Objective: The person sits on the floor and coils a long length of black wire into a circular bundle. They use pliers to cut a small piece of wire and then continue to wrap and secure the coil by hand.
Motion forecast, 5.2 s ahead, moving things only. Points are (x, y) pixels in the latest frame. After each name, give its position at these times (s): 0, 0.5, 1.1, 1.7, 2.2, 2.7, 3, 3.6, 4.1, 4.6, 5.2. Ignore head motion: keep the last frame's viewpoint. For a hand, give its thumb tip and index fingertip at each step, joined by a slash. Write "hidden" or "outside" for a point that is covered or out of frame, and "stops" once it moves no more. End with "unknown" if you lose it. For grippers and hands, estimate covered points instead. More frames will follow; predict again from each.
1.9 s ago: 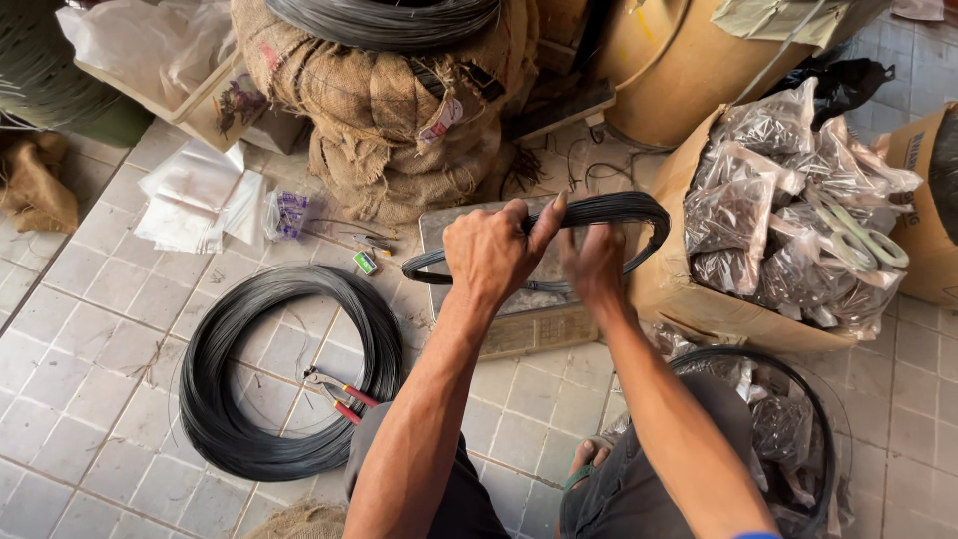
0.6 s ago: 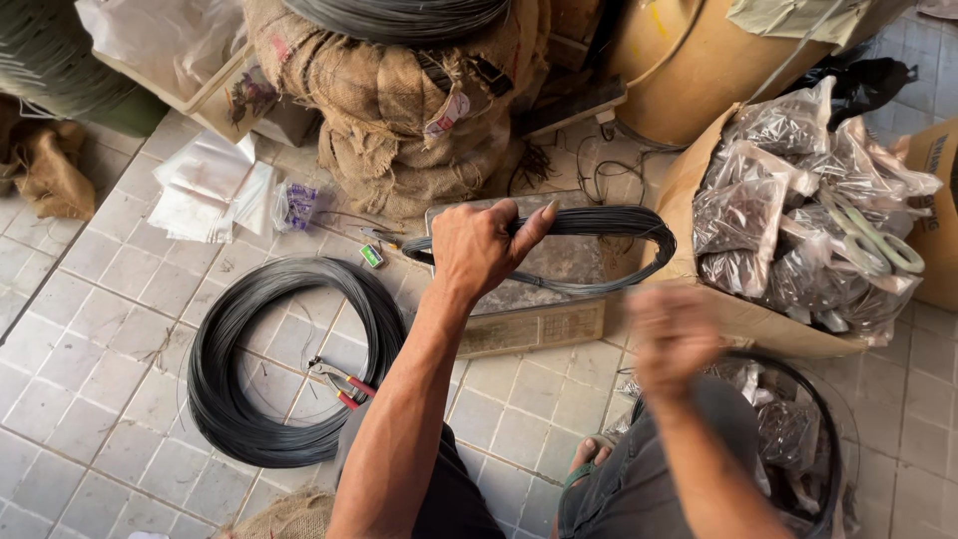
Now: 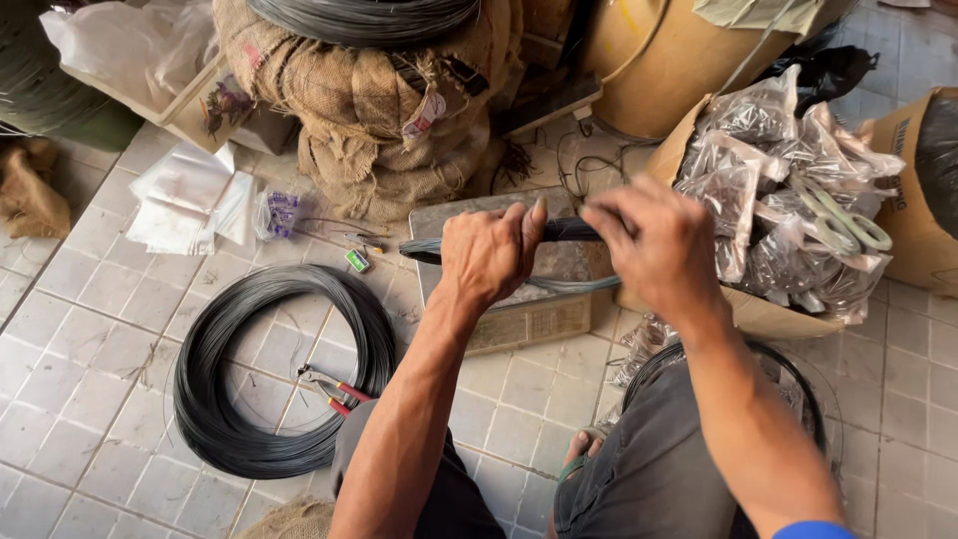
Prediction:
thin black wire coil: (536, 255) (541, 247) (535, 246) (534, 258) (542, 264) (543, 271) (549, 274) (545, 285) (515, 295) (600, 344) outside
left hand: (542, 210)/(514, 234) (556, 237)/(545, 217) (550, 235)/(519, 246) (539, 215)/(513, 237) (549, 214)/(520, 237) (554, 216)/(531, 235) (573, 234)/(549, 247) (568, 257)/(546, 237) (480, 221)/(480, 264) (599, 308)/(569, 345) (932, 529)/(891, 515)
right hand: (578, 213)/(588, 213) (551, 195)/(574, 171) (565, 269)/(565, 265) (537, 235)/(539, 247) (534, 280)/(543, 252) (547, 240)/(546, 256) (561, 262)/(556, 271) (559, 296)/(534, 322) (476, 328)/(483, 313) (555, 390)/(542, 389) outside

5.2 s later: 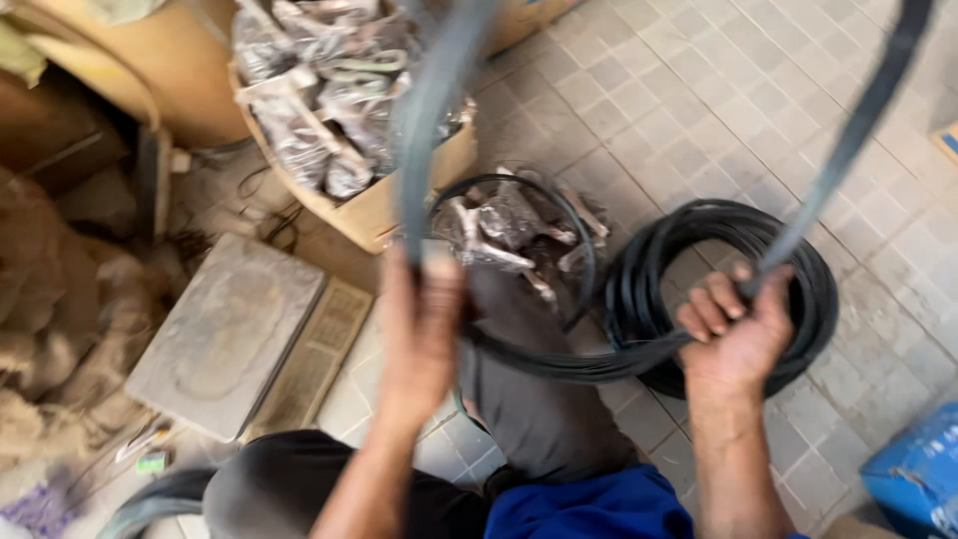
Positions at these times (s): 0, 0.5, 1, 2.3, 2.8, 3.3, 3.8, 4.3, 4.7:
thin black wire coil: (659, 135) (742, 278) (737, 313) hidden hidden hidden hidden hidden hidden
red-handled cutting pliers: hidden hidden hidden outside (352, 446) (240, 507) stops
thick black wire coil: (165, 506) (165, 506) (165, 506) outside outside outside outside outside outside
left hand: (448, 264)/(447, 273) (666, 252)/(650, 256) (490, 326)/(475, 289) (236, 479)/(250, 500) (227, 482)/(229, 504) (234, 505)/(231, 507) (211, 517)/(211, 525) (294, 492)/(259, 501) (294, 496)/(268, 509)
right hand: (789, 265)/(742, 280) (831, 369)/(798, 371) (784, 335)/(816, 361) (332, 538)/(274, 532) (431, 426)/(389, 404) (172, 532)/(189, 496) outside (221, 495)/(221, 480) (225, 504)/(218, 498)

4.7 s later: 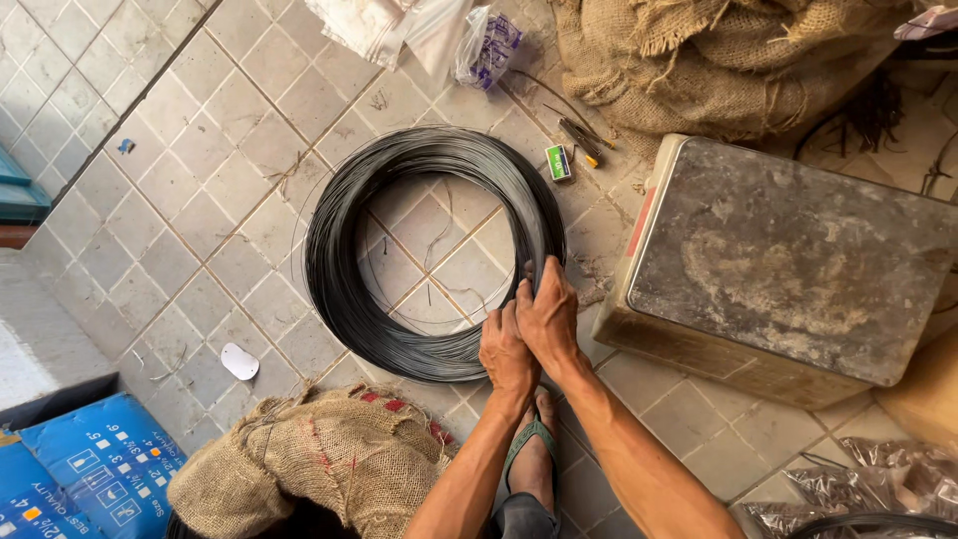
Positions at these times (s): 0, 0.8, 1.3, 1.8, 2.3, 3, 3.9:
left hand: (530, 330)/(516, 308) (525, 366)/(515, 375) (455, 404)/(459, 349) (381, 368)/(393, 324) (361, 359)/(358, 365) (365, 370)/(365, 373) (429, 393)/(431, 400)
right hand: (531, 283)/(535, 271) (491, 298)/(481, 309) (531, 281)/(560, 261) (531, 296)/(563, 275) (515, 303)/(551, 296) (504, 309)/(533, 295) (498, 309)/(485, 290)

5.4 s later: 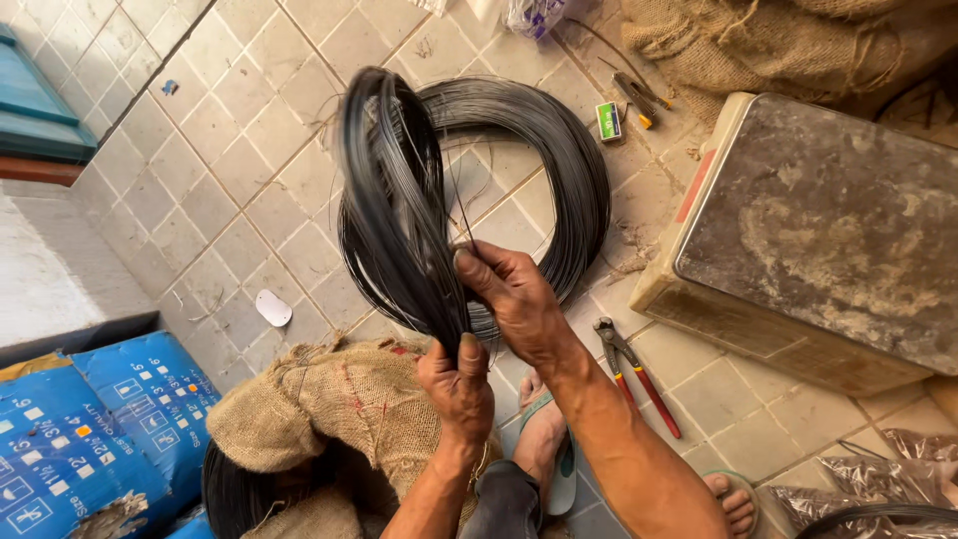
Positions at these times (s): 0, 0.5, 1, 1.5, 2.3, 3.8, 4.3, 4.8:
red-handled cutting pliers: (632, 374) (632, 374) (632, 374) (632, 374) (632, 374) (632, 374) (632, 374) (613, 354)
loose black wire coil: (407, 217) (403, 218) (314, 230) (241, 241) (413, 237) (408, 269) (235, 279) (216, 259)
left hand: (468, 335)/(481, 361) (475, 337)/(468, 343) (336, 356)/(365, 356) (340, 397)/(347, 398) (463, 355)/(480, 363) (368, 268)/(395, 287) (228, 422)/(289, 457) (217, 413)/(271, 444)
right hand: (455, 256)/(435, 253) (435, 287)/(438, 300) (569, 226)/(555, 234) (574, 244)/(607, 238) (434, 303)/(435, 284) (547, 206)/(574, 171) (610, 183)/(601, 177) (572, 356)/(604, 335)

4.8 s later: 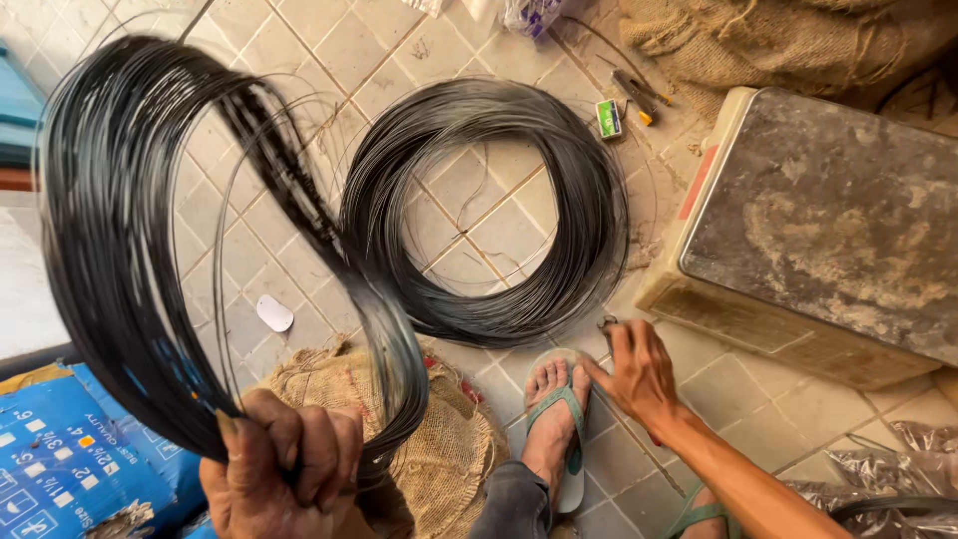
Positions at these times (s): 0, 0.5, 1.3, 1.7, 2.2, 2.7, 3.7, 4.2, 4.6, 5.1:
red-handled cutting pliers: (623, 353) (617, 415) (396, 296) (401, 298) (419, 313) (413, 324) (405, 319) (611, 352) (673, 381) (656, 395)
loose black wire coil: (228, 269) (182, 278) (117, 312) (104, 319) (106, 323) (107, 324) (113, 321) (143, 314) (313, 288) (514, 250)
left hand: (234, 428)/(288, 458) (189, 487)/(243, 516) (154, 511)/(218, 535) (142, 515)/outside (129, 522)/outside (113, 530)/outside (117, 522)/outside (198, 528)/outside outside (399, 423)/(380, 491)
right hand: (581, 356)/(612, 334) (640, 452)/(631, 436) (412, 325)/(404, 306) (395, 308)/(394, 308) (450, 334)/(410, 298) (446, 338)/(414, 303) (436, 330)/(402, 298) (581, 369)/(615, 339) (637, 364)/(683, 336) (827, 277)/(673, 221)

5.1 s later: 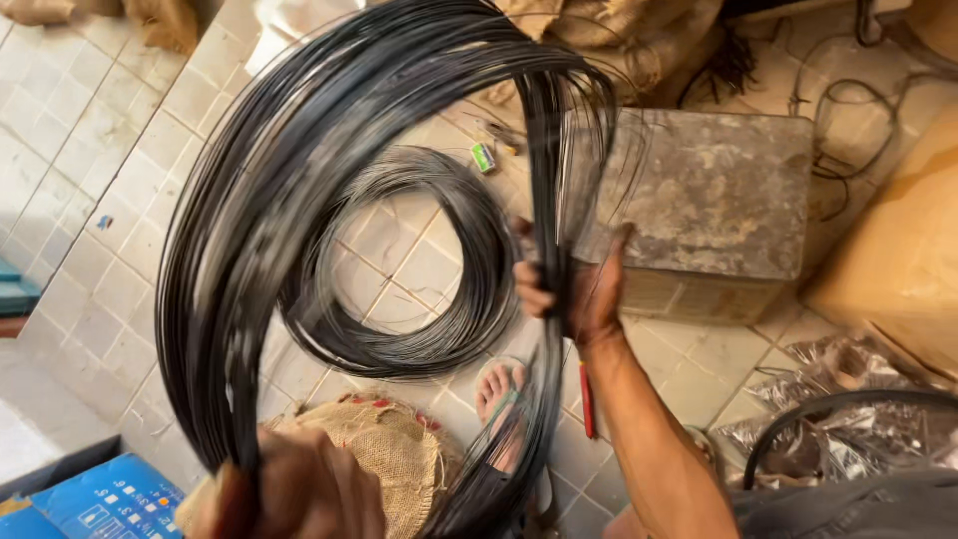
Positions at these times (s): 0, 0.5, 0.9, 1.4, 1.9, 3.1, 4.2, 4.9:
red-handled cutting pliers: (587, 392) (587, 392) (587, 392) (587, 392) (587, 392) (586, 367) (606, 394) (606, 394)
loose black wire coil: (382, 269) (677, 227) (675, 193) (664, 191) (676, 197) (704, 174) (680, 175) (685, 204)
left hand: (283, 404)/(280, 467) (561, 215)/(545, 233) (560, 186)/(535, 196) (559, 188)/(532, 197) (578, 184)/(532, 206) (488, 332)/(462, 316) (633, 314)/(633, 261) (679, 330)/(670, 318)
right hand: (632, 235)/(519, 224) (800, 244)/(793, 268) (775, 222)/(786, 232) (769, 233)/(806, 222) (783, 223)/(792, 228) (589, 377)/(622, 363) (768, 257)/(719, 272) (775, 280)/(760, 291)

